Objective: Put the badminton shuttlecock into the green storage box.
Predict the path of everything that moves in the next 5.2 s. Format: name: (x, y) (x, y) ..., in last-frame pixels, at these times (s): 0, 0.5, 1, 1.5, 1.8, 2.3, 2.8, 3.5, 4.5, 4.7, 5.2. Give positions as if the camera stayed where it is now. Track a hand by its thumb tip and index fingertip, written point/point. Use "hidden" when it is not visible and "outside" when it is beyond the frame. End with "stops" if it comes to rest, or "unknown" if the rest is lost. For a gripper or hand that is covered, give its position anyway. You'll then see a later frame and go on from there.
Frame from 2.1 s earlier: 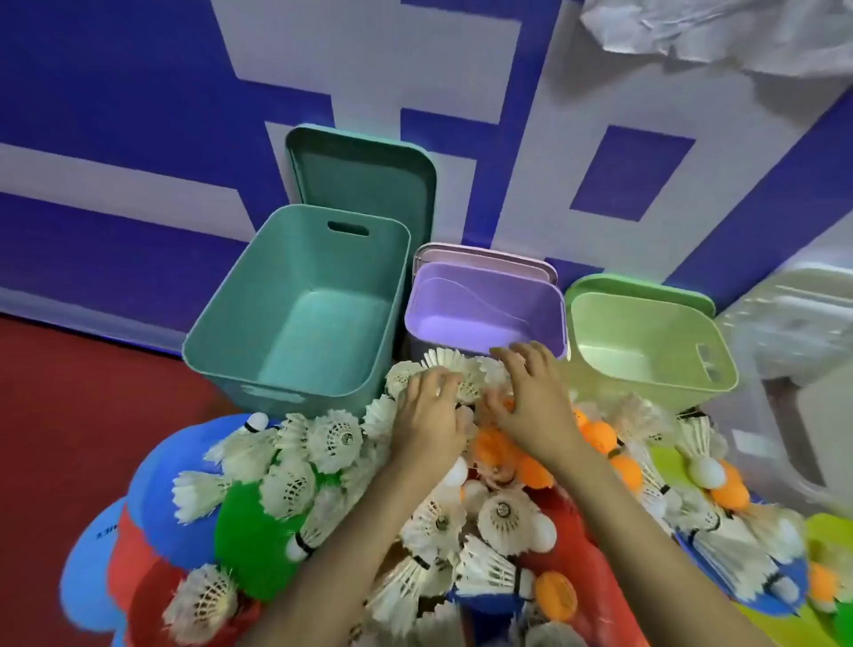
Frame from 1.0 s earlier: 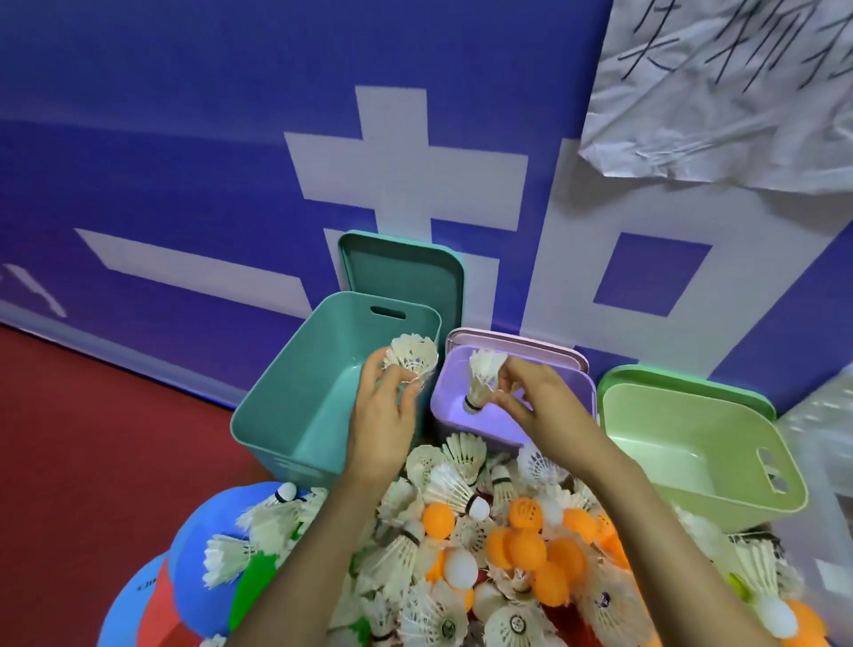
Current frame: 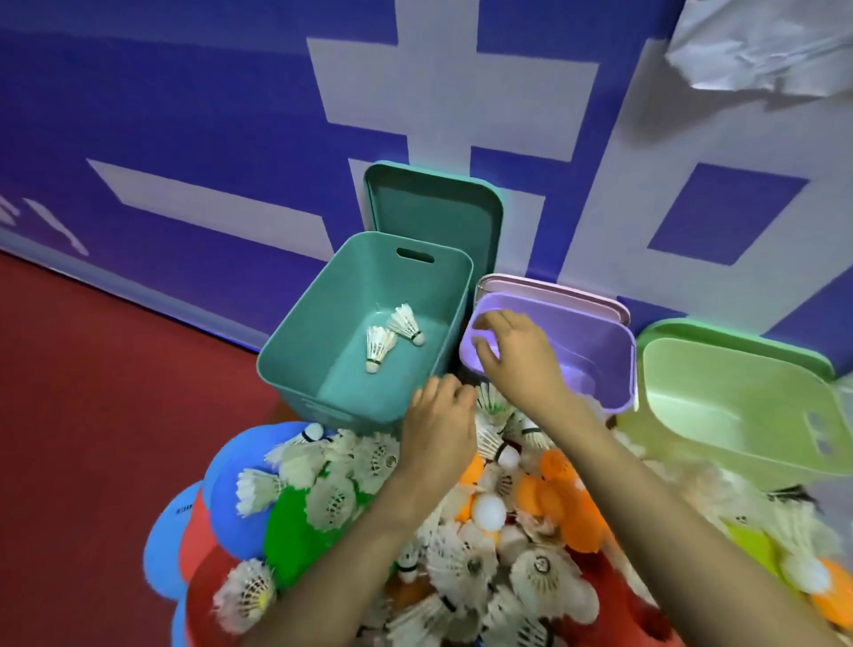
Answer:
white feather shuttlecock: hidden (455, 406) (451, 406) (459, 357) (388, 290) (356, 389) (348, 379) stops
white feather shuttlecock: hidden (483, 434) (535, 398) (535, 379) (466, 299) (382, 326) (390, 402) (390, 402) (390, 402) (390, 402) hidden
white feather shuttlecock: hidden hidden hidden hidden hidden (383, 464) (381, 459) (378, 451) (372, 400) (371, 392) (391, 383)
white feather shuttlecock: hidden hidden hidden hidden hidden hidden hidden (486, 410) (438, 305) (408, 319) (404, 337)
left hand: (465, 419)/(470, 413) (438, 421)/(449, 399) (482, 430)/(458, 416) (476, 382)/(473, 388) (401, 308)/(399, 316) (346, 356)/(346, 345) (405, 431)/(404, 417) (378, 469)/(384, 465) (360, 341)/(367, 327) (372, 363)/(371, 363) (454, 365)/(456, 350)
right hand: (484, 342)/(483, 334) (511, 440)/(500, 412) (542, 412)/(549, 387) (540, 394)/(550, 371) (479, 325)/(488, 302) (406, 334)/(406, 313) (465, 403)/(456, 391) (478, 443)/(476, 439) (447, 324)/(444, 318) (422, 314)/(420, 311) (496, 354)/(491, 329)

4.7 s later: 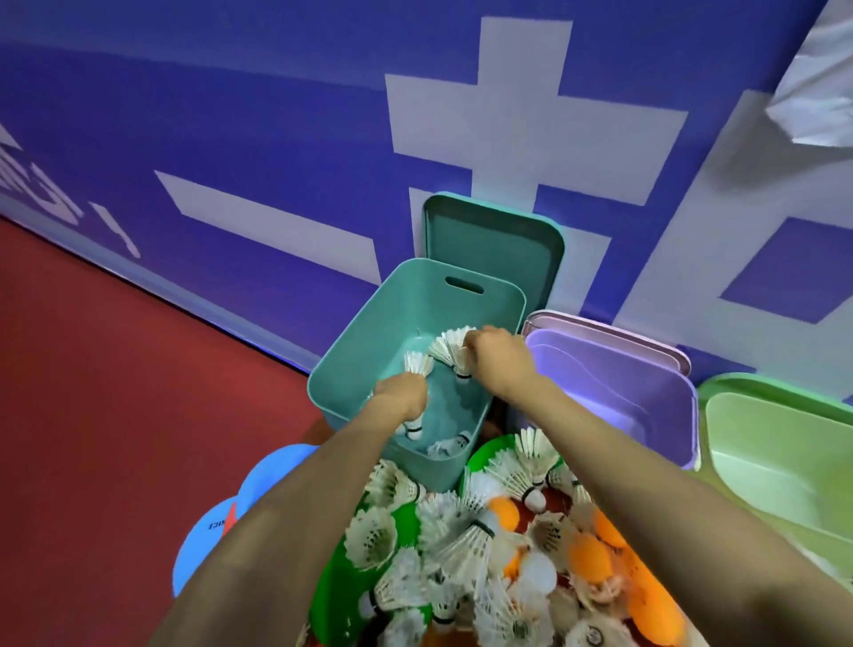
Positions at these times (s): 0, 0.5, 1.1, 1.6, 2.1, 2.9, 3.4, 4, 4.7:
white feather shuttlecock: (412, 422) (433, 414) (433, 414) (433, 414) hidden hidden hidden hidden hidden
white feather shuttlecock: (454, 350) (449, 367) (442, 386) (442, 386) (442, 386) (442, 386) (442, 386) (442, 386) hidden
white feather shuttlecock: hidden hidden (542, 451) (563, 402) (440, 397) (439, 418) (437, 435) (437, 435) hidden
white plastic mesh shuttlecock: (636, 468) (629, 467) (621, 465) (640, 422) (472, 337) (466, 401) stops
white feather shuttlecock: hidden hidden hidden hidden hidden hidden (403, 564) (409, 570) (420, 361)
white feather shuttlecock: hidden hidden hidden hidden hidden hidden (447, 551) (510, 533) (500, 375)
left hand: (416, 392)/(414, 391) (511, 406)/(512, 389) (535, 472)/(548, 462) (561, 427)/(575, 411) (422, 392)/(426, 377) (445, 446)/(446, 432) (415, 568)/(395, 540) (407, 593)/(417, 563) (421, 375)/(420, 374)
right hand: (474, 347)/(471, 344) (555, 398)/(550, 371) (642, 483)/(638, 467) (668, 444)/(667, 422) (491, 345)/(493, 322) (496, 436)/(492, 421) (448, 591)/(450, 534) (546, 526)/(526, 504) (533, 371)/(520, 355)

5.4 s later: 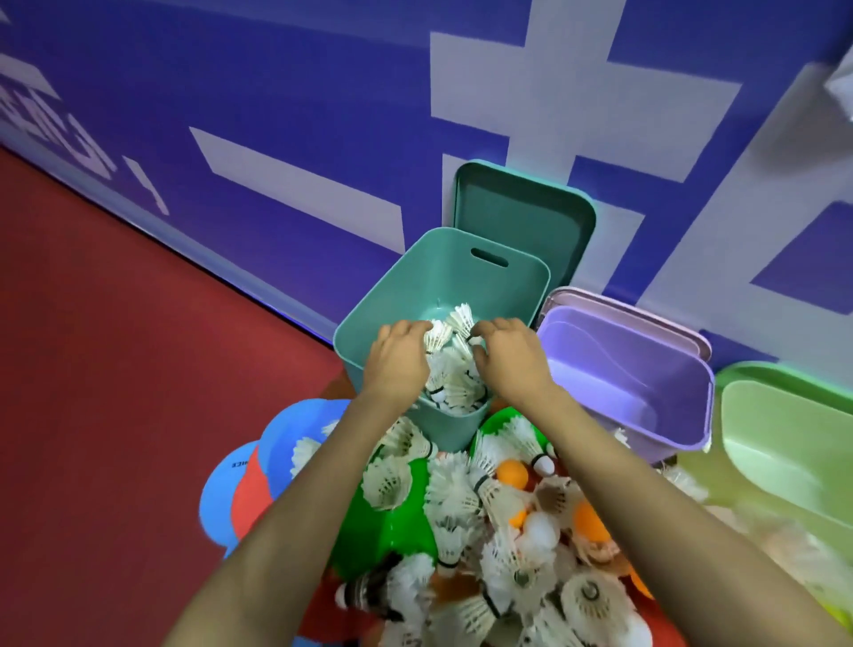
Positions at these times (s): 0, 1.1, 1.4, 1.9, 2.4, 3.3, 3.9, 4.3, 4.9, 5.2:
white feather shuttlecock: (385, 482) (402, 429) (432, 353) (435, 332) (429, 333) (420, 335) stops
white shuttlecock with red centre: (450, 478) (446, 478) (500, 387) (479, 293) (477, 338) stops
white feather shuttlecock: hidden hidden (360, 441) (360, 441) (356, 437) (349, 430) (375, 409) (430, 336) (436, 290) (435, 303)
white feather shuttlecock: (407, 439) (407, 439) (407, 439) (407, 439) (407, 439) (395, 436) (454, 437) (504, 317) (498, 281) (501, 297)
left hand: (413, 340)/(425, 316) (407, 463)/(405, 469) (441, 382)/(440, 384) (410, 325)/(415, 322) (435, 327)/(435, 310) (374, 439)/(361, 432) (378, 438)/(373, 447) (439, 357)/(431, 363) (430, 293)/(435, 280) (437, 308)/(434, 295)
right hand: (478, 342)/(476, 328) (482, 498)/(475, 494) (532, 413)/(533, 412) (500, 303)/(496, 297) (497, 310)/(488, 286) (419, 459)/(405, 448) (462, 478)/(457, 471) (507, 350)/(506, 344) (496, 301)/(494, 284) (488, 311)/(483, 294)

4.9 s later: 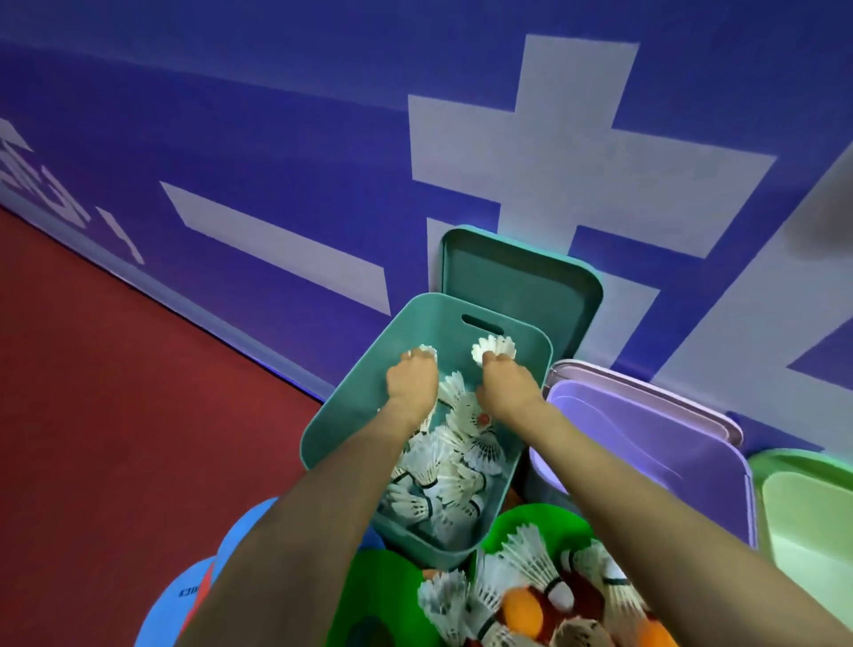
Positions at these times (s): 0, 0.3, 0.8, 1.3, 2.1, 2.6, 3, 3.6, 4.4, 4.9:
white feather shuttlecock: (493, 352) (497, 371) (503, 405) stops
white feather shuttlecock: (269, 595) (269, 595) (269, 595) (281, 591) (271, 576) (246, 577) (337, 490) (398, 421) (419, 484) (419, 484)
white shuttlecock: hidden hidden hidden (301, 582) (311, 579) (304, 557) (456, 441) (436, 402) (465, 449) (465, 449)
left hand: (417, 370)/(422, 353) (425, 392)/(421, 374) (371, 581)/(372, 555) (285, 626)/(281, 589) (257, 607)/(260, 593) (240, 624)/(240, 623) (338, 529)/(346, 522) (396, 456)/(410, 434) outside outside
right hand: (493, 382)/(489, 359) (484, 396)/(477, 373) (459, 570)/(450, 538) (349, 593)/(311, 546) (331, 561)/(303, 548) (368, 634)/(331, 580) (474, 470)/(476, 475) (467, 411)/(447, 382) outside (510, 642)/(514, 610)

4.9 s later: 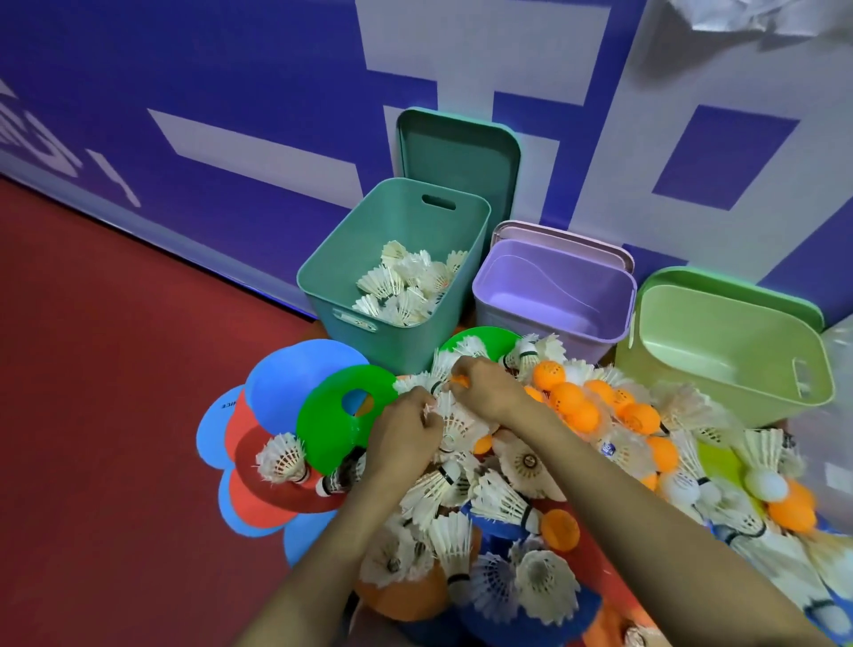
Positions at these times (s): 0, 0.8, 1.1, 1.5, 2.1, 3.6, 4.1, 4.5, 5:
white feather shuttlecock: (453, 422) (418, 400) (441, 367) (418, 262) (375, 266) (413, 298) hidden hidden hidden
white feather shuttlecock: (450, 374) (451, 370) (492, 348) (466, 243) (408, 254) (419, 275) (419, 275) hidden hidden
white shuttlecock: hidden hidden hidden (416, 437) (416, 437) (403, 404) (409, 347) (405, 240) (391, 255)
white feather shuttlecock: (429, 494) (429, 494) (429, 494) (429, 494) hidden (423, 496) (465, 362) (447, 225) (401, 225)
left hand: (432, 408)/(431, 399) (397, 392)/(393, 388) (416, 355)/(416, 358) (392, 250)/(392, 248) (389, 287)/(388, 280) (393, 433)/(402, 418) (400, 363)/(404, 365) (390, 248)/(401, 244) (378, 285)/(390, 255)
right hand: (449, 381)/(455, 372) (448, 374)/(455, 351) (499, 339)/(516, 326) (473, 250)/(494, 239) (431, 256)/(434, 241) (448, 469)/(416, 457) (504, 375)/(487, 347) (464, 241)/(459, 196) (439, 245)/(444, 202)

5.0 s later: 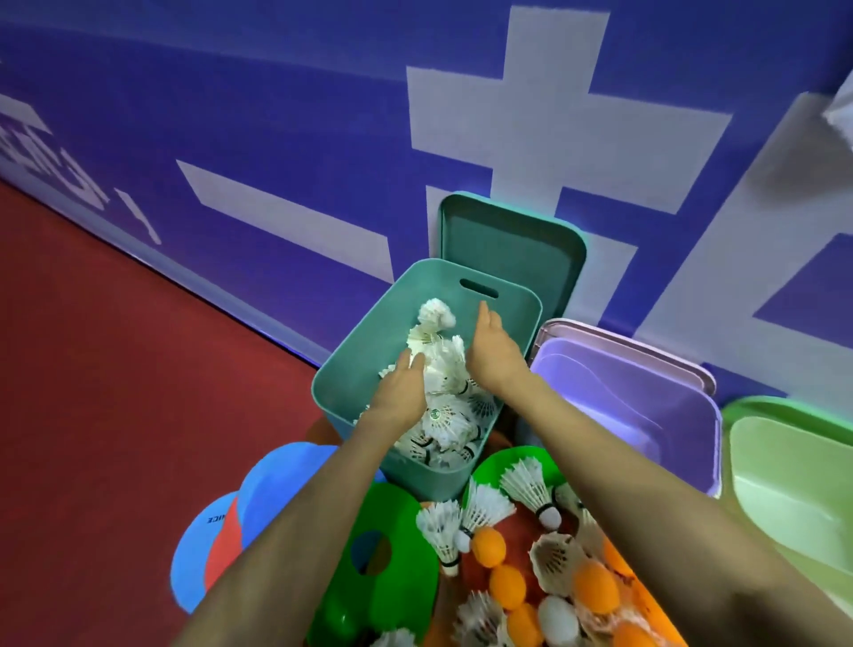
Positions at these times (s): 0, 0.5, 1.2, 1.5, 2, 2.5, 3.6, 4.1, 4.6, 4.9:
white feather shuttlecock: (436, 317) (455, 334) stops
white feather shuttlecock: outside outside outside (398, 646) (403, 643) (422, 599) (450, 437) (453, 455) hidden hidden
white feather shuttlecock: (478, 618) (478, 618) (474, 625) (467, 635) outside (503, 636) (460, 331) (485, 351) stops
orange table tennis ball: (596, 587) (596, 587) (596, 587) (596, 587) (596, 587) (596, 587) (596, 587) (596, 587) (608, 506) (598, 476)
left hand: (405, 392)/(421, 353) (483, 501)/(489, 474) outside/(400, 638) outside outside (409, 628)/(404, 635) (438, 444)/(445, 413) (535, 509)/(542, 491) (615, 582)/(609, 526) (616, 539)/(605, 507)
right hand: (481, 349)/(488, 298) (534, 511)/(530, 471) outside outside/(453, 637) outside (512, 618)/(513, 607) (494, 352)/(491, 333) (620, 511)/(616, 484) (636, 611)/(634, 550) (659, 598)/(662, 544)

